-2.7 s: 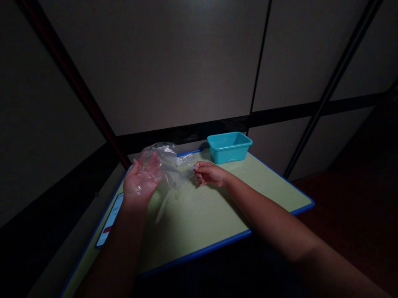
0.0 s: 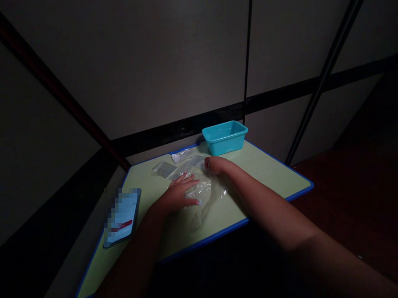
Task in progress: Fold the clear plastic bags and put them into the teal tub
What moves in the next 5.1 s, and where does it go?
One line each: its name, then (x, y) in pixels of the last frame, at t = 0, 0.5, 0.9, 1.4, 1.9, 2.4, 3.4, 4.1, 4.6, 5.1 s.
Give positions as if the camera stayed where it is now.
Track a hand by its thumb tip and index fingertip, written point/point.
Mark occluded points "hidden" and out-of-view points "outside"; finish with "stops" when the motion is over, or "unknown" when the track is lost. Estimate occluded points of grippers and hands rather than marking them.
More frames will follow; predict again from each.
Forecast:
large clear plastic bag, glove-shaped: (200, 197) (202, 198) (201, 205) (196, 212) (197, 214) (198, 214) (195, 206) (196, 203) (195, 201) (202, 203)
left hand: (199, 204)/(200, 180) (195, 189)/(193, 172) (193, 205)/(190, 180) (187, 192)/(176, 173) (200, 214)/(192, 177) (201, 214)/(192, 177) (221, 212)/(206, 188) (185, 210)/(172, 194) (227, 187)/(214, 177) (190, 197)/(180, 186)
right hand: (210, 172)/(206, 169) (205, 161)/(203, 158) (208, 198)/(192, 176) (212, 207)/(190, 183) (206, 206)/(190, 178) (219, 208)/(205, 176) (213, 198)/(208, 179) (213, 196)/(212, 176) (218, 194)/(213, 176) (214, 195)/(213, 176)

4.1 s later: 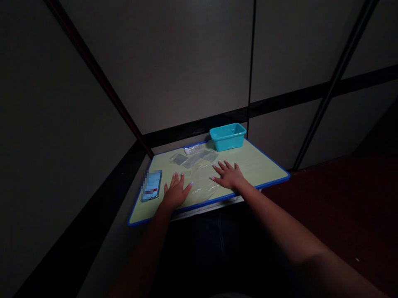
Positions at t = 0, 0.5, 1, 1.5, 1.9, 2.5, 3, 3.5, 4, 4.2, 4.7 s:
left hand: (192, 184)/(183, 175) (223, 172)/(215, 166) (196, 178)/(190, 171) (192, 181)/(184, 172) (222, 174)/(218, 167) (195, 168)/(191, 162) (222, 176)/(215, 165) (226, 178)/(225, 166) (222, 180)/(212, 163) (215, 178)/(206, 165) (211, 188)/(205, 174)

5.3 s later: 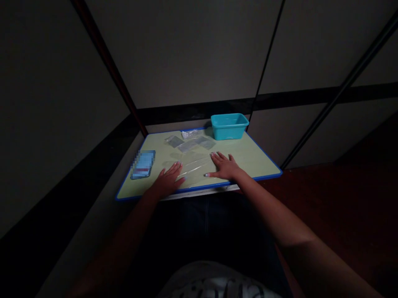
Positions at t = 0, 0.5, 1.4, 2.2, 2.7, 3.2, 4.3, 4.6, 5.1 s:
large clear plastic bag, glove-shaped: (192, 168) (194, 165) (193, 166) (199, 165) (198, 164) (195, 164) (197, 164) stops
left hand: (184, 179)/(182, 166) (187, 193)/(192, 179) (189, 182)/(193, 181) (189, 166)/(189, 168) (187, 164)/(186, 158) (206, 188)/(208, 170) (201, 197)/(197, 170) (202, 195)/(198, 170) (195, 180)/(194, 164)
right hand: (207, 174)/(211, 154) (217, 162)/(216, 150) (215, 166)/(213, 156) (216, 173)/(218, 171) (217, 173)/(220, 172) (218, 171)/(214, 164) (202, 182)/(206, 168) (212, 181)/(216, 168) (213, 184)/(217, 169)

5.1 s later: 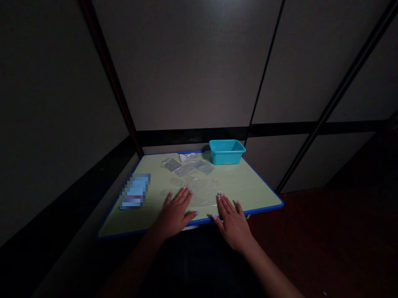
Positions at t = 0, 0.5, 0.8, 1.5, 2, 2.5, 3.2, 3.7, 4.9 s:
large clear plastic bag, glove-shaped: (199, 190) (192, 196) (189, 196) (188, 199) (188, 197) (188, 197) (189, 198) (188, 197) (191, 196)
left hand: (194, 211)/(192, 192) (194, 187)/(191, 173) (181, 171)/(179, 169) (185, 176)/(179, 171) (181, 173)/(180, 170) (181, 173)/(183, 167) (186, 182)/(188, 175) (188, 179)/(184, 182) (188, 177)/(188, 170)
right hand: (214, 217)/(217, 197) (201, 171)/(201, 168) (196, 173)/(199, 175) (191, 184)/(193, 178) (192, 180)/(191, 177) (194, 178)/(191, 176) (195, 182)/(190, 178) (192, 178)/(192, 178) (203, 159)/(202, 164)

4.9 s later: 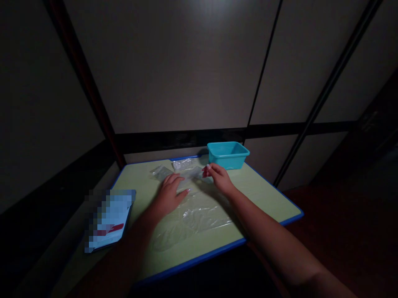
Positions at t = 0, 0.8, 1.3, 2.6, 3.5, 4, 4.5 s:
left hand: (187, 190)/(186, 181) (186, 192)/(183, 193) (187, 198)/(188, 197) (188, 197)/(189, 193) (187, 194)/(187, 180) (196, 203)/(192, 186) (198, 209)/(193, 190)
right hand: (207, 166)/(205, 172) (203, 171)/(199, 180) (201, 175)/(199, 181) (200, 175)/(195, 182) (197, 180)/(192, 185) (208, 167)/(197, 176) (217, 163)/(205, 174)

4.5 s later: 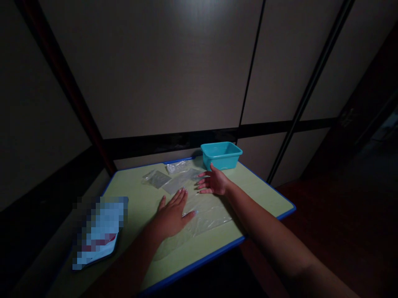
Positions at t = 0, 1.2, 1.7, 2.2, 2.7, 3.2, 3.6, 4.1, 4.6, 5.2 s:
large clear plastic bag, glove-shaped: (194, 215) (189, 217) (188, 213) (187, 211) (189, 211) (187, 213) (187, 212) (187, 215) stops
small folded clear plastic bag: (178, 181) (178, 181) (178, 181) (178, 181) (178, 181) (180, 179) (163, 182) stops
left hand: (194, 211)/(188, 192) (174, 201)/(171, 201) (164, 195)/(163, 197) (166, 187)/(163, 187) (184, 200)/(183, 198) (180, 198)/(177, 185) (170, 195)/(162, 187) (182, 203)/(175, 186) (187, 217)/(180, 190) (186, 216)/(179, 188)
right hand: (211, 163)/(200, 175) (202, 169)/(193, 183) (206, 164)/(198, 176) (200, 172)/(203, 177) (206, 177)/(201, 174) (200, 180)/(196, 178) (199, 182)/(196, 177) (199, 185)/(199, 183) (201, 188)/(206, 184) (202, 189)/(205, 187)

